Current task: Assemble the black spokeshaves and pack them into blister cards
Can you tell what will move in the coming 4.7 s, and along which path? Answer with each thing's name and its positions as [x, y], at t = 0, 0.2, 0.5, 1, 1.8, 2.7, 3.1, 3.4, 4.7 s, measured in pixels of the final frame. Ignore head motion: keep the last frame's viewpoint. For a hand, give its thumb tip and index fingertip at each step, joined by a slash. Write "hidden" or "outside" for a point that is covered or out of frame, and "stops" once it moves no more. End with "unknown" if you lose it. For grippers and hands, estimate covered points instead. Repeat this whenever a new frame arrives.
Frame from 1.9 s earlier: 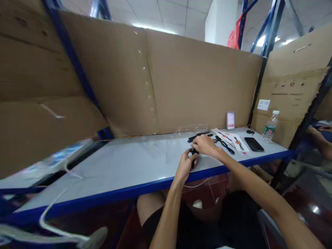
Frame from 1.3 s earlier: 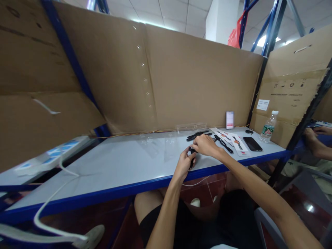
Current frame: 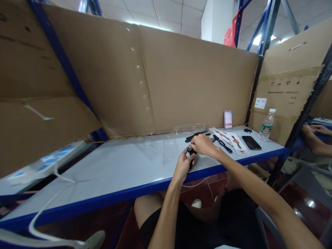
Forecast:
left hand: [198, 154]/[194, 146] [198, 153]/[193, 146] [198, 153]/[195, 147] [198, 153]/[195, 148] [198, 153]/[195, 147] [197, 152]/[193, 145] [195, 150]/[187, 141] [194, 150]/[188, 141] [194, 151]/[195, 147]
right hand: [190, 145]/[192, 147] [191, 146]/[194, 148] [191, 146]/[192, 147] [198, 147]/[193, 148] [202, 142]/[195, 144] [192, 147]/[193, 150] [199, 136]/[198, 141] [193, 141]/[195, 146] [191, 147]/[193, 148]

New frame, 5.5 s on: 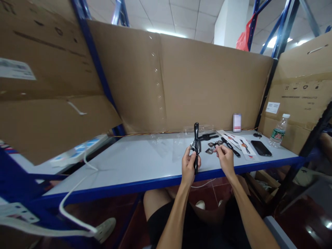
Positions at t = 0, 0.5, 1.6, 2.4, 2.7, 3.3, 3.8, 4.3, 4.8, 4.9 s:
black spokeshave: [197, 146] [196, 145] [193, 145] [197, 145] [197, 145] [191, 144] [203, 149] [195, 151] [193, 144] [193, 144]
left hand: [197, 150]/[198, 148] [197, 150]/[196, 144] [194, 148]/[198, 154] [195, 149]/[195, 161] [194, 150]/[195, 162] [191, 148]/[195, 151] [197, 151]/[195, 146] [193, 152]/[196, 152] [193, 154]/[197, 154] [194, 154]/[197, 155]
right hand: [217, 144]/[214, 153] [208, 151]/[207, 157] [209, 152]/[208, 158] [209, 151]/[208, 158] [209, 151]/[208, 158] [194, 162]/[196, 168] [201, 156]/[200, 162] [197, 158]/[196, 155] [208, 155]/[205, 152] [228, 153]/[225, 151]

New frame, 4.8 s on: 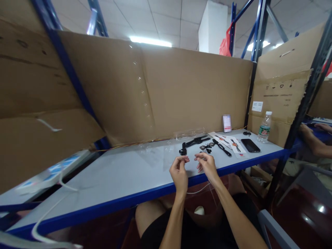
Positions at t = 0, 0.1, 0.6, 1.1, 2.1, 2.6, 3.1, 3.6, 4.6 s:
black spokeshave: [222, 147] [222, 147] [219, 146] [226, 143] [186, 155] [187, 155] [184, 154] stops
square steel blade: [201, 154] [201, 154] [201, 154] [201, 154] [201, 154] [201, 154] [201, 154] [201, 158] [204, 170]
small black cap iron: [209, 151] [209, 151] [209, 151] [209, 151] [209, 151] [213, 156] [212, 157] [217, 152] [217, 152]
right hand: [199, 159]/[196, 156] [219, 154]/[216, 152] [223, 152]/[224, 152] [231, 152]/[231, 155] [225, 157]/[222, 157] [214, 162]/[212, 157] [212, 165]/[212, 157] [200, 166]/[198, 160] [204, 173]/[199, 171]

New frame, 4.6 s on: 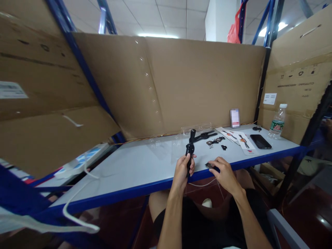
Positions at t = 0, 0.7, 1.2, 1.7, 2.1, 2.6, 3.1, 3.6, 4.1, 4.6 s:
black spokeshave: [190, 149] [195, 150] [195, 150] [197, 152] [198, 154] [199, 155] [199, 155] [199, 155] [197, 152] [202, 154]
square steel blade: [210, 165] [218, 156] [213, 157] [203, 162] [203, 164] [203, 165] [203, 165] [204, 166] [212, 160] [209, 159]
left hand: [192, 152]/[195, 157] [197, 154]/[199, 160] [197, 154]/[199, 160] [202, 159]/[196, 165] [204, 161]/[198, 165] [204, 162]/[199, 166] [204, 163]/[200, 166] [203, 162]/[199, 166] [201, 158]/[199, 159] [204, 159]/[201, 164]
right hand: [211, 168]/[206, 166] [218, 157]/[221, 158] [212, 159]/[215, 162] [201, 165]/[204, 168] [202, 165]/[206, 170] [202, 166]/[204, 170] [202, 166]/[206, 170] [205, 165]/[206, 168] [212, 161]/[210, 162] [210, 161]/[212, 155]

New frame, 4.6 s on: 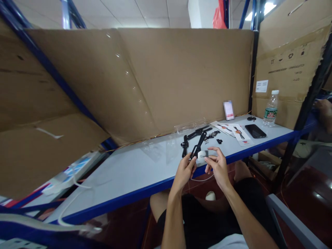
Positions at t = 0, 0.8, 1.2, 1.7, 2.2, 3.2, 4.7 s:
black spokeshave: [196, 151] [199, 152] [197, 151] [199, 152] [200, 152] [202, 155] [193, 149]
square steel blade: [203, 156] [202, 157] [208, 154] [203, 157] [203, 159] [203, 158] [196, 150]
small black cap iron: [219, 141] [219, 141] [219, 141] [219, 141] [219, 141] [219, 141] [211, 149]
left hand: [198, 156]/[196, 161] [200, 157]/[198, 162] [198, 154]/[197, 162] [199, 155]/[197, 164] [202, 158]/[198, 164] [204, 160]/[200, 169] [198, 152]/[196, 161]
right hand: [204, 157]/[207, 150] [199, 159]/[203, 162] [206, 155]/[210, 160] [204, 155]/[207, 158] [204, 155]/[208, 160] [204, 155]/[207, 164] [213, 155]/[211, 147]

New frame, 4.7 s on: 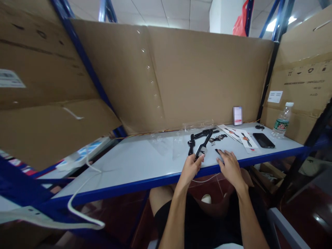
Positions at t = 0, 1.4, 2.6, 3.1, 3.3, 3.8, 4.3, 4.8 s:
black spokeshave: [202, 149] [201, 146] [199, 147] [198, 146] [198, 145] [195, 146] [196, 145] [200, 144]
small black cap iron: [217, 151] [211, 142] [203, 146] [200, 145] [199, 144] [196, 144] [197, 144] [201, 144]
left hand: [207, 153]/[202, 161] [208, 147]/[203, 150] [204, 144]/[200, 148] [203, 144]/[199, 148] [204, 144]/[199, 148] [200, 143]/[195, 148] [203, 142]/[199, 146] [207, 145]/[202, 147]
right hand: [218, 158]/[217, 150] [212, 141]/[212, 143] [203, 152]/[201, 142] [215, 141]/[216, 140] [212, 141]/[213, 141] [213, 139]/[213, 140] [202, 144]/[204, 147] [204, 146]/[206, 147]

